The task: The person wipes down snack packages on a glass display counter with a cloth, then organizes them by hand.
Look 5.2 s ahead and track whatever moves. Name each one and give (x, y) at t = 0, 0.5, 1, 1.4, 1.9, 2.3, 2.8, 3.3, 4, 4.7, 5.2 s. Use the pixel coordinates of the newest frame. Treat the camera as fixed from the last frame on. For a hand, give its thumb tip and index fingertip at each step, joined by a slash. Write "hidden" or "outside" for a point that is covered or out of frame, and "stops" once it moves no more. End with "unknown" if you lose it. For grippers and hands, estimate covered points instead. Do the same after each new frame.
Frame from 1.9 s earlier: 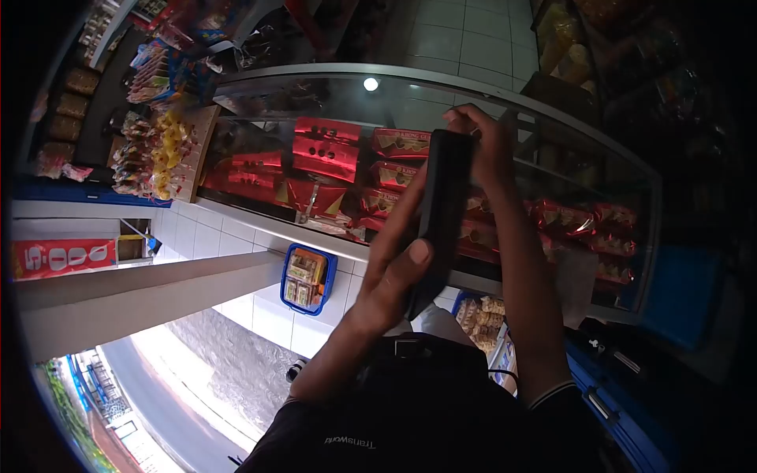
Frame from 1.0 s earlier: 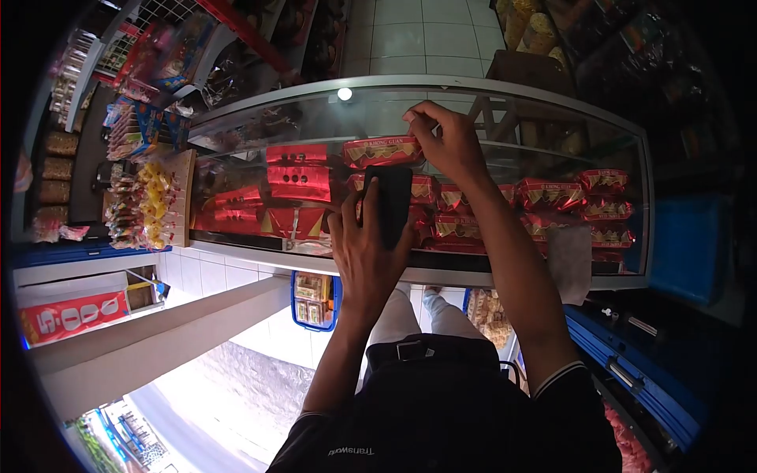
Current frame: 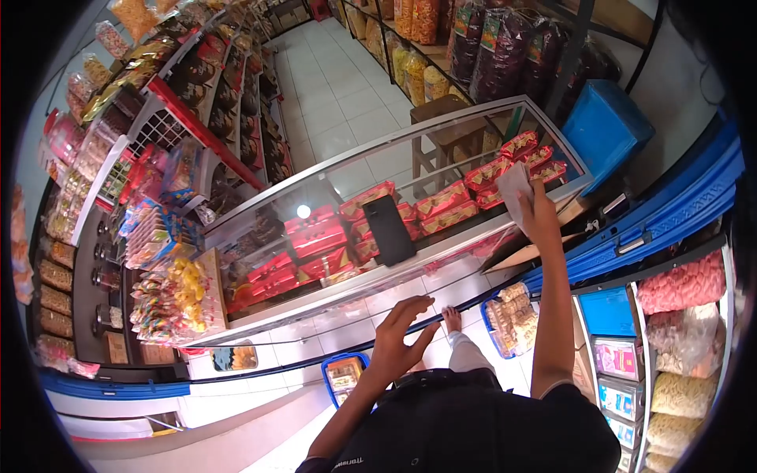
grey cloth: (516, 193) (413, 351) (435, 352) (461, 369) (513, 356) (515, 347) (533, 358) (535, 376) (554, 356) (532, 327) (543, 234)
clear pack of rice crackers: (517, 310) (517, 310) (517, 310) (517, 310) (517, 310) (517, 310) (517, 310) (521, 315) (536, 325) (476, 340) (474, 307)
left hand: (435, 324)/(431, 301) (407, 350)/(406, 335) (424, 357)/(433, 335) (447, 383)/(472, 348) (492, 350)/(502, 344) (513, 360)/(509, 338) (515, 345)/(512, 331) (530, 331)/(520, 318) (527, 352)/(521, 331) (438, 372)/(467, 348) (439, 336)/(473, 314)
right hand: (518, 199)/(527, 191) (426, 354)/(427, 331) (437, 373)/(439, 354) (466, 377)/(470, 365) (545, 360)/(555, 338) (520, 361)/(515, 343) (536, 353)/(533, 357) (542, 372)/(537, 374) (560, 354)/(556, 338) (535, 333)/(522, 331) (547, 268)/(539, 253)

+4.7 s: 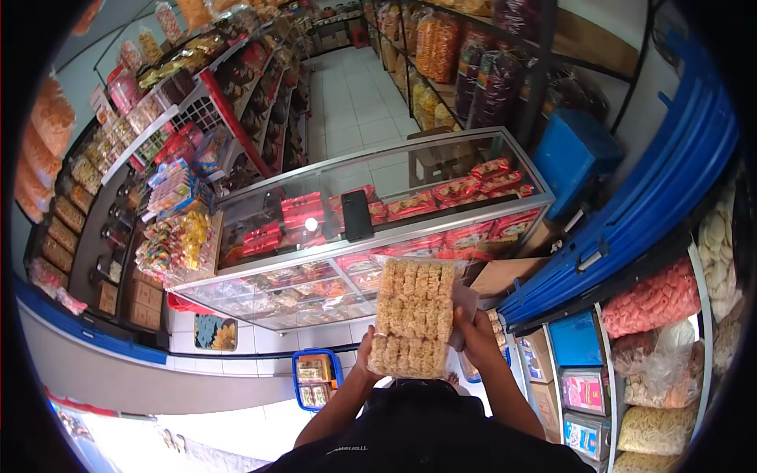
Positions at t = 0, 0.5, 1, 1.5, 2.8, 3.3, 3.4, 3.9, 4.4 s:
grey cloth: (464, 310) (467, 217) (445, 210) (471, 212) (445, 226) (498, 247) (502, 219) (463, 208) (478, 212)
clear pack of rice crackers: (413, 317) (411, 283) (447, 273) (455, 269) (431, 247) (405, 234) (410, 237) (421, 240) (426, 241)
left hand: (365, 325)/(400, 318) (369, 289)/(403, 280) (417, 262)/(442, 255) (433, 254)/(456, 249) (404, 243)/(430, 235) (378, 237)/(399, 218) (382, 240)/(403, 221) (392, 240)/(413, 223) (390, 238)/(413, 220)
right hand: (461, 310)/(452, 310) (464, 240)/(460, 230) (456, 231)/(437, 203) (477, 240)/(458, 208) (451, 254)/(427, 229) (507, 229)/(490, 235) (522, 203)/(501, 207) (471, 220)/(454, 214) (489, 212)/(474, 215)

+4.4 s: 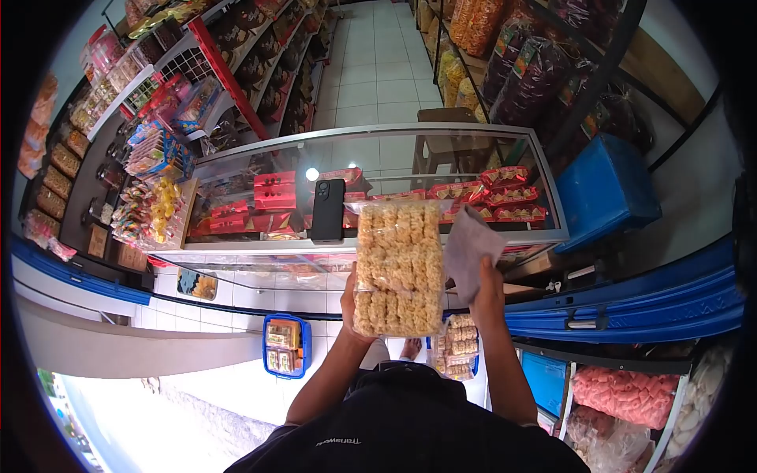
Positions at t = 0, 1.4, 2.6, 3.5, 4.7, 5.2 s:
grey cloth: (470, 251) (412, 207) (418, 225) (434, 345) (486, 323) (481, 305)
clear pack of rice crackers: (399, 268) (393, 271) (393, 264) (402, 269) (415, 257) (401, 260)
left hand: (350, 267)/(383, 248) (345, 273)/(399, 254) (359, 257)/(373, 234) (366, 268)/(378, 239) (374, 272)/(392, 251) (353, 259)/(392, 238)
right hand: (482, 259)/(465, 250) (421, 212)/(420, 221) (421, 259)/(400, 232) (439, 361)/(417, 341) (452, 335)/(464, 315) (498, 304)/(480, 286)

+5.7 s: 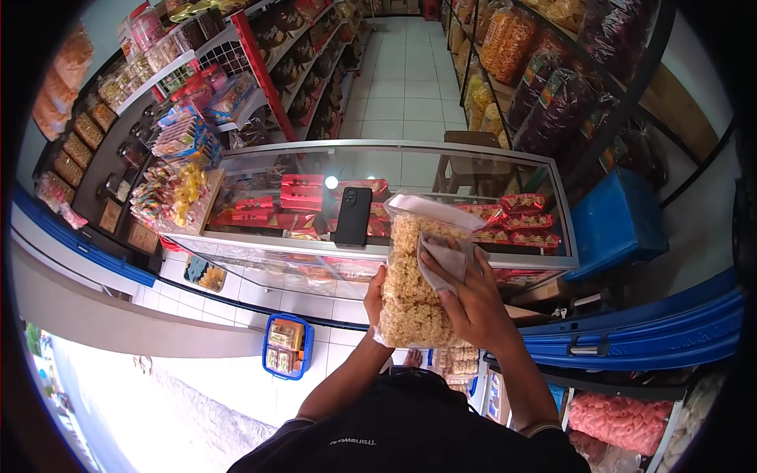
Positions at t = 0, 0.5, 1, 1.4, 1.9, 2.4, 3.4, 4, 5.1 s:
grey cloth: (446, 259) (435, 342) (501, 237) (419, 307) (475, 243) (441, 230) (427, 266) (434, 321) (468, 327)
clear pack of rice crackers: (423, 274) (430, 259) (430, 277) (422, 260) (421, 283) (420, 291) (419, 266) (421, 244) (409, 249)
left hand: (379, 267)/(417, 254) (383, 256)/(422, 244) (382, 273)/(418, 263) (375, 270)/(411, 255) (372, 284)/(410, 265) (376, 295)/(409, 282) (372, 271)/(407, 256) (379, 244)/(414, 230) (359, 253)/(392, 230)
right hand: (443, 291)/(428, 256) (446, 366)/(424, 339) (489, 271)/(487, 249) (418, 337)/(398, 303) (475, 258)/(465, 236) (446, 242)/(431, 233) (430, 297)/(410, 261) (444, 342)/(418, 322) (460, 347)/(453, 328)

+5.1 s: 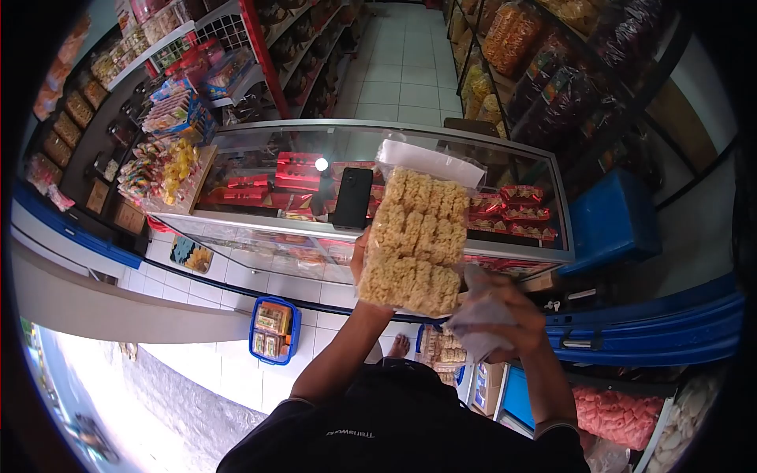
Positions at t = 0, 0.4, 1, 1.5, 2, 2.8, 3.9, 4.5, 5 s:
grey cloth: (480, 316) (449, 248) (443, 317) (484, 293) (482, 310) (358, 249) (449, 267) hidden hidden
clear pack of rice crackers: (416, 233) (421, 257) (417, 247) (435, 269) (427, 297) (369, 319) (333, 269) (386, 184) (511, 165)
left hand: (364, 235)/(399, 213) (373, 265)/(411, 241) (362, 254)/(410, 235) (436, 299)/(397, 231) (395, 312)/(386, 251) (338, 332)/(367, 283) (305, 282)/(333, 197) (351, 229)/(342, 127) (503, 203)/(481, 110)
right hand: (472, 337)/(465, 317) (448, 279)/(435, 238) (444, 346)/(423, 318) (472, 329)/(475, 288) (455, 353)/(469, 299) (383, 267)/(340, 249) (460, 292)/(435, 274) (420, 192)/(412, 183) (565, 200)/(555, 181)

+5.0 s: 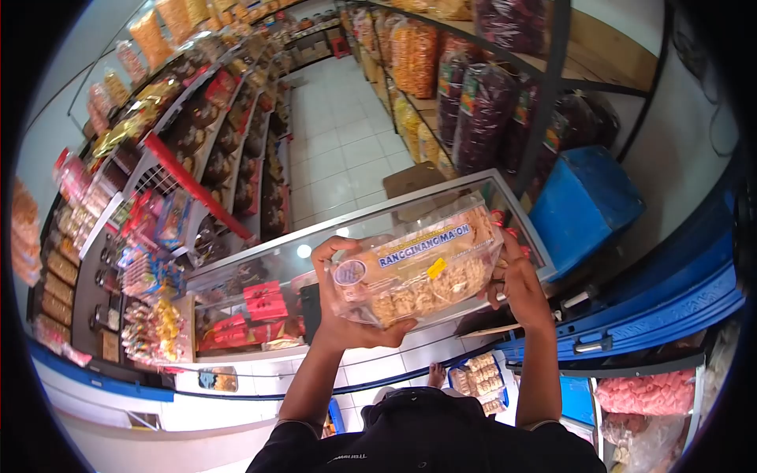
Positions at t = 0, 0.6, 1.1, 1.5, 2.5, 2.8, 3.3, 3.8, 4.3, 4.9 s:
clear pack of rice crackers: (416, 267) (519, 243) (514, 245) (513, 249) (513, 237) (509, 235) (510, 236) (514, 235) (514, 229) (519, 237)
left hand: (411, 324)/(349, 246) (510, 273)/(514, 226) (509, 289)/(513, 261) (508, 301)/(519, 275) (493, 276)/(496, 259) (496, 276)/(498, 257) (505, 281)/(508, 263) (511, 280)/(514, 264) (509, 273)/(514, 256) (512, 284)/(516, 263)
right hand: (498, 260)/(486, 235) (549, 249)/(538, 239) (543, 265)/(544, 251) (541, 274)/(544, 257) (545, 257)/(545, 252) (542, 254)/(543, 251) (543, 258)/(544, 258) (551, 258)/(550, 254) (547, 254)/(547, 247) (552, 263)/(555, 246)

